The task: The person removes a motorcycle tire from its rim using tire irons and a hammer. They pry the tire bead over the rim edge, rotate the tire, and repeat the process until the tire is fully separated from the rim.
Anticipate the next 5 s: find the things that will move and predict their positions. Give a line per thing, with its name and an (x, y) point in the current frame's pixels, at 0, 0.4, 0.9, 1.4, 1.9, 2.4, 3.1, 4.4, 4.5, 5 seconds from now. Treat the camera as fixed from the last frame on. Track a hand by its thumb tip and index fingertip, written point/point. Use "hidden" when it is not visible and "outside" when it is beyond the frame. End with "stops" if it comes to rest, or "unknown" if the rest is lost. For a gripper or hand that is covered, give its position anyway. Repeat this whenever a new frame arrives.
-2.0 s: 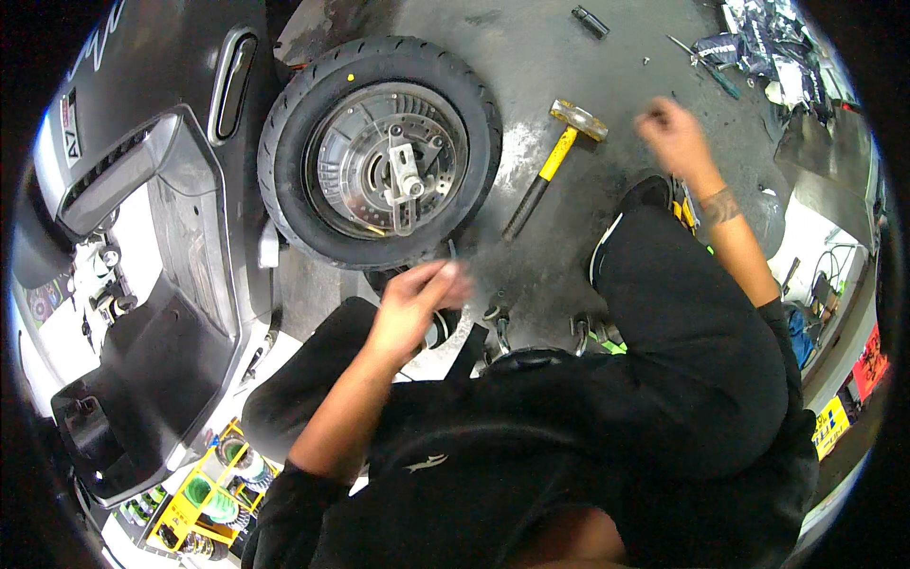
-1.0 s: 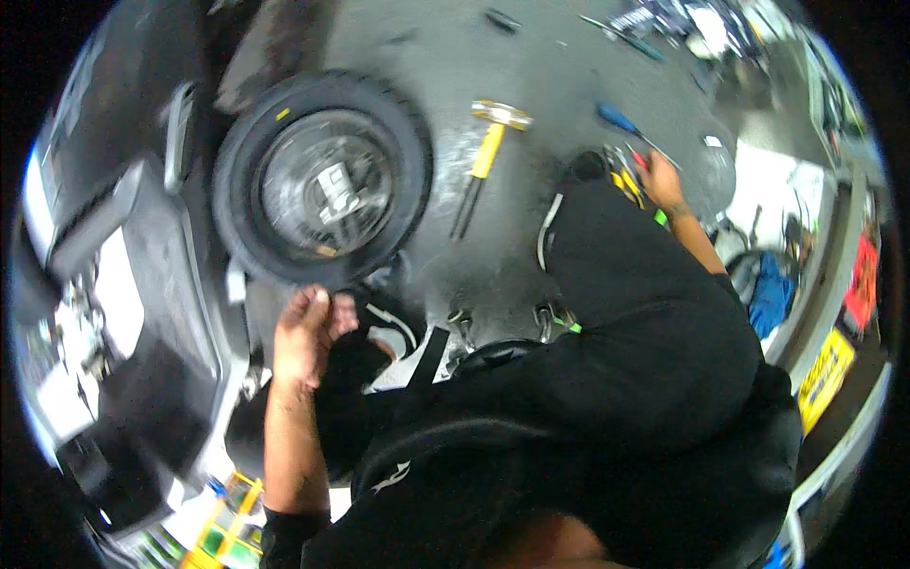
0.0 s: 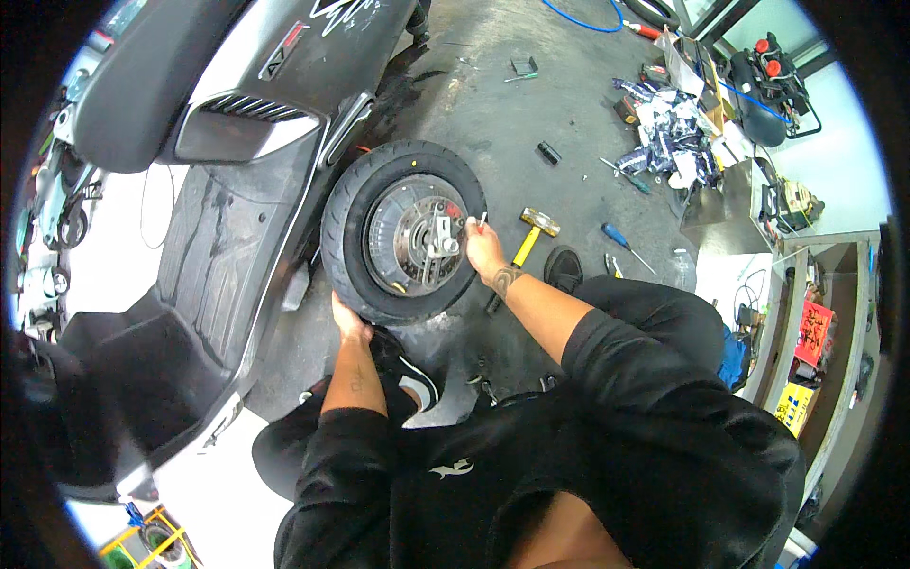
scooter wheel with black tire: (405, 232) (403, 239) (399, 249) (396, 213) (400, 213) (397, 198) stops
red-handled valve core tool: (482, 222) (469, 202) (449, 281) (455, 250) (508, 185) (606, 255) (390, 228) (535, 234) (529, 233) (523, 235)
small metal valve core: hidden hidden hidden hidden hidden hidden (364, 192) (424, 199) stops
left hand: (335, 287)/(354, 275) (337, 291)/(357, 272) (370, 187)/(342, 204) (390, 233)/(333, 236) (348, 223)/(325, 223) (549, 213)/(550, 191) (349, 193)/(343, 166) (411, 204)/(393, 179) (410, 204)/(391, 180) (409, 213)/(388, 183)
right hand: (469, 221)/(467, 224) (456, 202)/(443, 211) (445, 258)/(426, 254) (449, 231)/(435, 233) (508, 175)/(514, 187) (617, 198)/(603, 202) (443, 224)/(438, 195) (485, 239)/(478, 215) (482, 237)/(477, 216) (480, 233)/(472, 215)

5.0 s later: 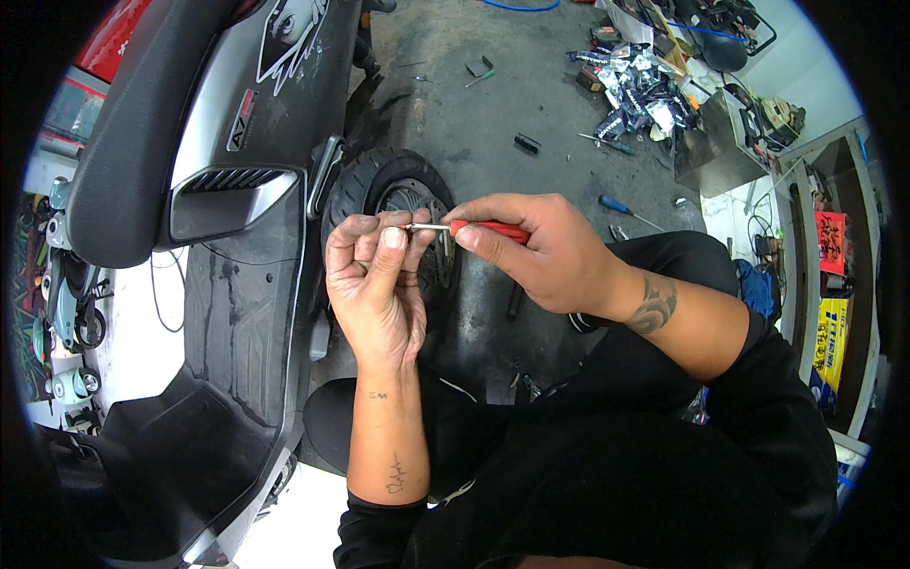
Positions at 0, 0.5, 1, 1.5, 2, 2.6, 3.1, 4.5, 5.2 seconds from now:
red-handled valve core tool: (473, 229) (471, 238) (458, 243) (426, 245) (408, 235) (412, 232) (419, 150) (408, 149) (469, 167)
small metal valve core: (405, 228) (410, 246) (397, 230) (396, 234) hidden hidden hidden hidden hidden
left hand: (393, 239)/(367, 217) (397, 259)/(364, 238) (395, 243)/(374, 230) (392, 239)/(393, 231) (388, 227)/(394, 219) (387, 223)/(393, 217) (379, 237)/(383, 230) (361, 238)/(366, 235) (384, 229)/(388, 226)
right hand: (463, 239)/(454, 224) (466, 250)/(450, 236) (451, 256)/(444, 243) (422, 252)/(438, 245) (408, 241)/(419, 232) (417, 239)/(428, 228) (431, 164)/(435, 160) (424, 155)/(424, 159) (481, 174)/(477, 170)

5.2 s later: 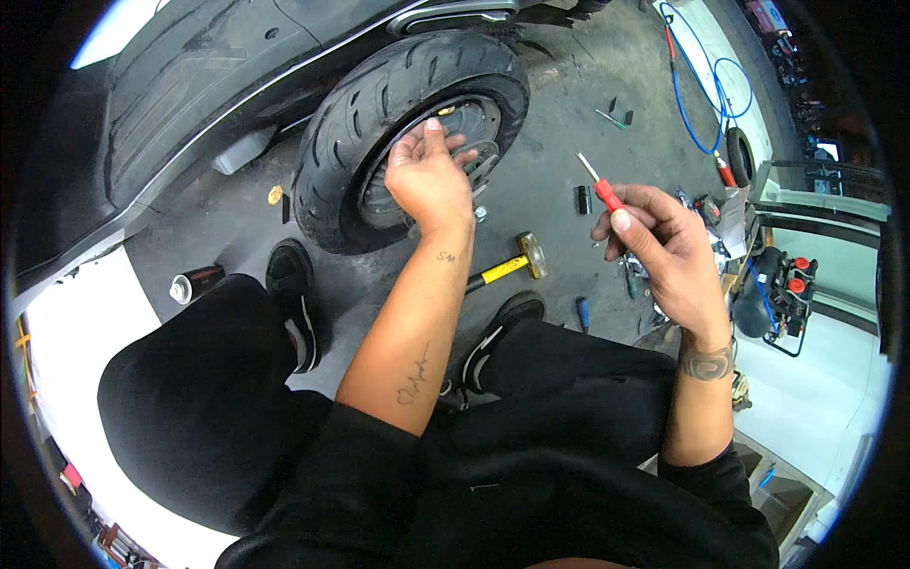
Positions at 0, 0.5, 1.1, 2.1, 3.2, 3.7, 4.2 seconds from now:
red-handled valve core tool: (604, 191) (557, 192) (549, 195) (578, 208) (385, 133) (387, 134) (390, 127)
left hand: (432, 122)/(435, 125) (441, 121)/(445, 125) (448, 118)/(453, 121) (421, 112)/(427, 114) (368, 156)/(351, 145) (374, 152)/(353, 143) (378, 142)/(355, 136)
right hand: (614, 215)/(599, 200) (566, 214)/(557, 199) (557, 218)/(555, 201) (591, 231)/(582, 209) (386, 127)/(371, 136) (386, 128)/(371, 136) (394, 120)/(375, 131)

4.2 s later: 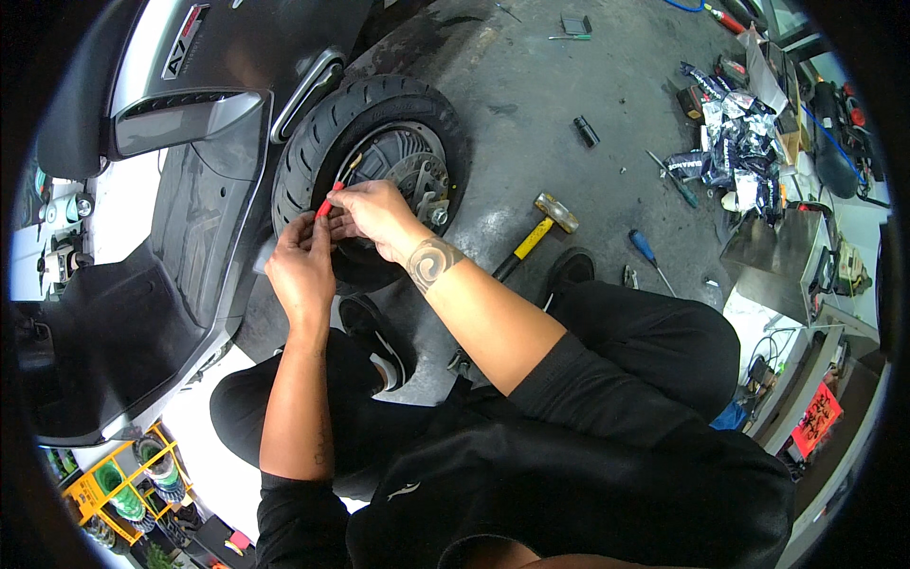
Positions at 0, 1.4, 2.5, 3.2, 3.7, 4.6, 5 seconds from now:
left hand: (322, 217)/(312, 219) (322, 210)/(313, 231) (322, 211)/(330, 237) (312, 206)/(325, 236) (327, 211)/(324, 232) (323, 210)/(306, 225) (320, 210)/(324, 231)

